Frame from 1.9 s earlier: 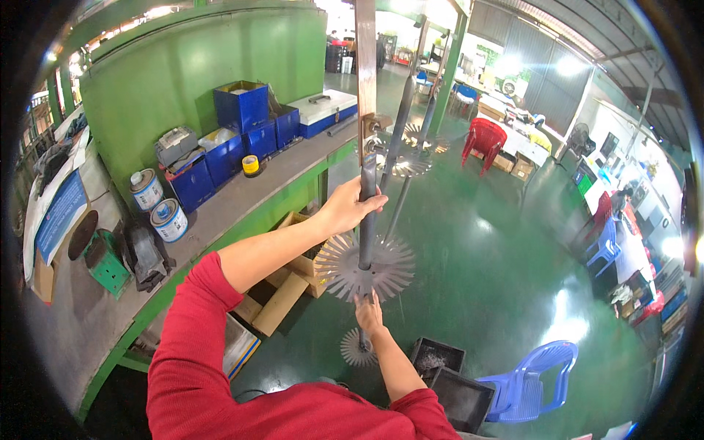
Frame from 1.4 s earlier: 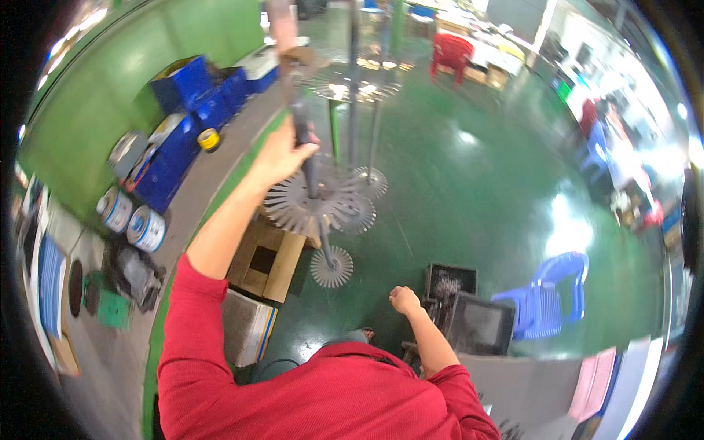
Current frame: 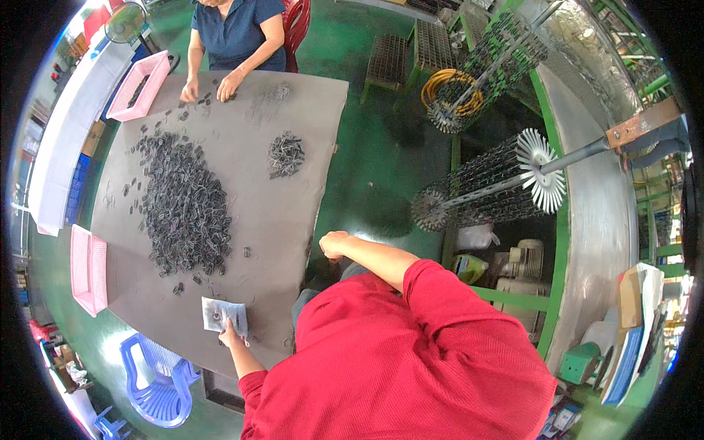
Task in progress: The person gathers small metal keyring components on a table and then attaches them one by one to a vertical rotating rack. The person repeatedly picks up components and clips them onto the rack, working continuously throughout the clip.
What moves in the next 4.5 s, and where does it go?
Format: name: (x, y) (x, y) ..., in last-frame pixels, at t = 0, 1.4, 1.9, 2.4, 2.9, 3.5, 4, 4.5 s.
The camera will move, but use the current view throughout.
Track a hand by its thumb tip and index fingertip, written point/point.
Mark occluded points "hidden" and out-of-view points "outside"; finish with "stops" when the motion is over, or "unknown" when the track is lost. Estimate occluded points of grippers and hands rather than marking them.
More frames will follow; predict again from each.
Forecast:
light blue pouch with loop: (224, 317) (260, 337) stops
large pile of black buckles: (184, 203) (184, 203) (181, 229) (178, 217) (170, 192) (162, 183) (167, 181) (160, 177)
left hand: (228, 317)/(223, 328) (237, 353)/(223, 350) (228, 300)/(205, 307) (228, 253)/(197, 258) (194, 212)/(165, 209) (165, 203)/(153, 195) (199, 192)/(188, 181) (187, 336)/(187, 347)
right hand: (329, 252)/(326, 252) (233, 273)/(233, 274) (239, 253)/(230, 234) (225, 242)/(221, 205) (194, 204)/(188, 172) (192, 160)/(183, 148) (185, 173)/(188, 153) (219, 301)/(210, 310)

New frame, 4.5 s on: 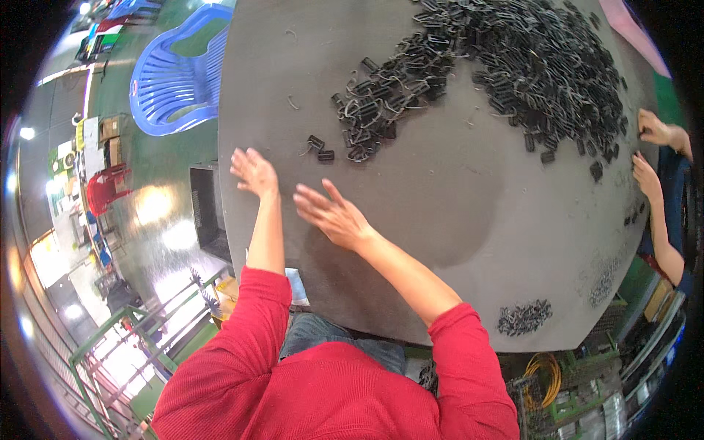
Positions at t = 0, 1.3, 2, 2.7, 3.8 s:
light blue pouch with loop: (296, 287) (282, 281) (296, 251) stops
left hand: (252, 151)/(238, 148) (273, 275)/(267, 269) (296, 289)/(299, 283) (342, 243)/(358, 236) (391, 255)/(384, 237)
right hand: (324, 219)/(305, 205) (508, 221)/(500, 207) (391, 358)/(394, 350) (391, 373)/(399, 366) (475, 426)/(480, 426)

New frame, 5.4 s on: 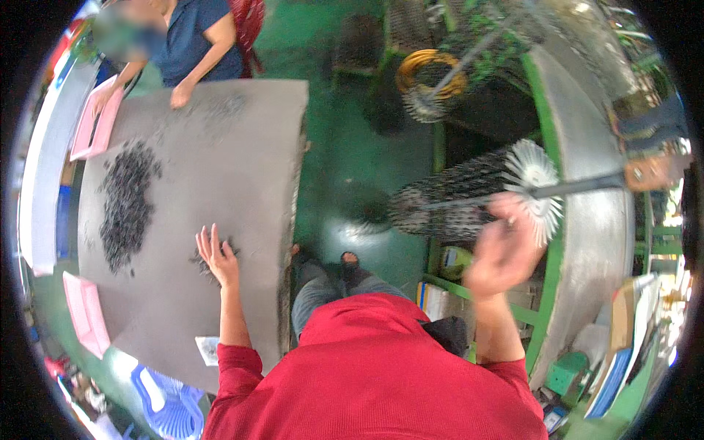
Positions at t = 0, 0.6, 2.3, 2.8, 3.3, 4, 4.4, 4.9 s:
metal rack loaded with black buckle chains: (479, 198) (486, 193) hidden hidden hidden (157, 429) (163, 421) (161, 421)
left hand: (221, 243)/(214, 226) (224, 299)/(222, 291) (242, 353)/(243, 354) (274, 399)/(272, 397) outside unknown
right hand: (484, 231)/(507, 211) (599, 151)/(591, 148) unknown

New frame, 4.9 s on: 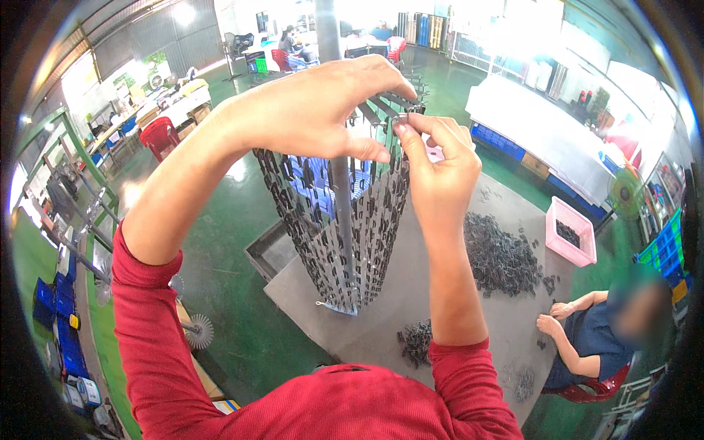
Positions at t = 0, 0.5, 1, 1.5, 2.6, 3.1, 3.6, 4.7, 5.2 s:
metal rack loaded with black buckle chains: (342, 214) (349, 199) (351, 198) (352, 193) (353, 195) (351, 203) (349, 211) (344, 202) (352, 201)
bunch of black buckle chains: hidden (406, 159) (417, 191) (418, 194) (412, 199) (439, 242) (426, 315) hidden hidden
left hand: (375, 154)/(413, 92) (376, 144)/(414, 101) (375, 143)/(417, 100) (373, 138)/(413, 90) (402, 123)/(420, 84) unknown
right hand: (403, 129)/(407, 121) (412, 124)/(416, 119) (434, 142)/(436, 134) (426, 125)/(429, 119) (441, 118)/(430, 115) (497, 156)/(488, 156) (453, 293)/(460, 290) (430, 124)/(423, 126) (418, 117)/(417, 112)

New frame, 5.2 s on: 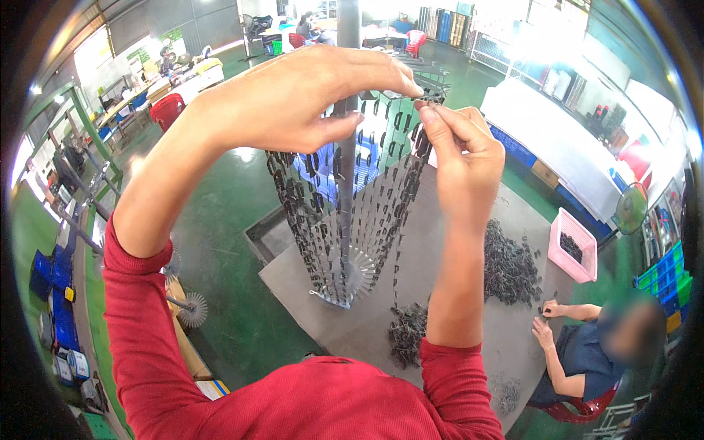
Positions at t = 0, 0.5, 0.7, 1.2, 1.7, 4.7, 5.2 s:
bunch of black buckle chains: (405, 203) (412, 211) (412, 193) (428, 219) (404, 201) (413, 331) hidden
left hand: (350, 114)/(412, 85) (387, 105)/(424, 91) (380, 97)/(418, 87) (362, 90)/(416, 78) (379, 107)/(422, 80) unknown
right hand: (426, 113)/(426, 107) (431, 117)/(433, 118) (430, 112)/(428, 112) (450, 137)/(444, 140) (422, 101)/(426, 104) (399, 360)/(402, 355) (435, 144)/(441, 129)

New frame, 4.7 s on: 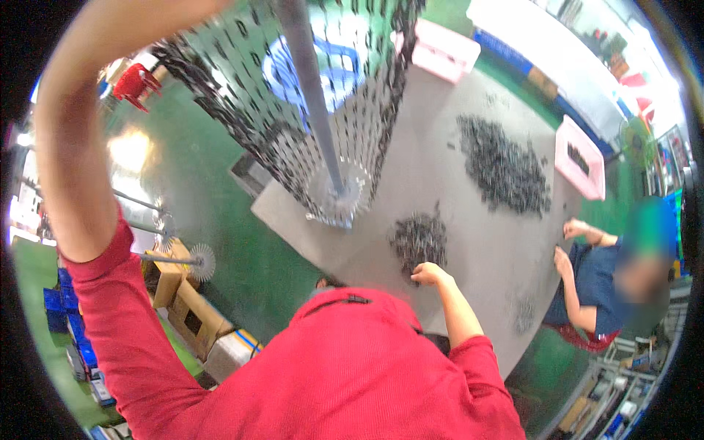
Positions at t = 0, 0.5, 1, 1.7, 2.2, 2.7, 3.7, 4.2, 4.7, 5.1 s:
metal rack loaded with black buckle chains: hidden (294, 85) (272, 86) (261, 78) (271, 87) (275, 76) (283, 69) (298, 95) (312, 119) (270, 79)
bunch of black buckle chains: hidden hidden (380, 48) (395, 74) (381, 42) (422, 90) (416, 72) (473, 177) (427, 242) hidden
right hand: (410, 278)/(413, 272) (428, 3)/outside outside outside outside outside outside (554, 94)/(543, 90) (449, 242)/(457, 239) (438, 83)/(436, 71)

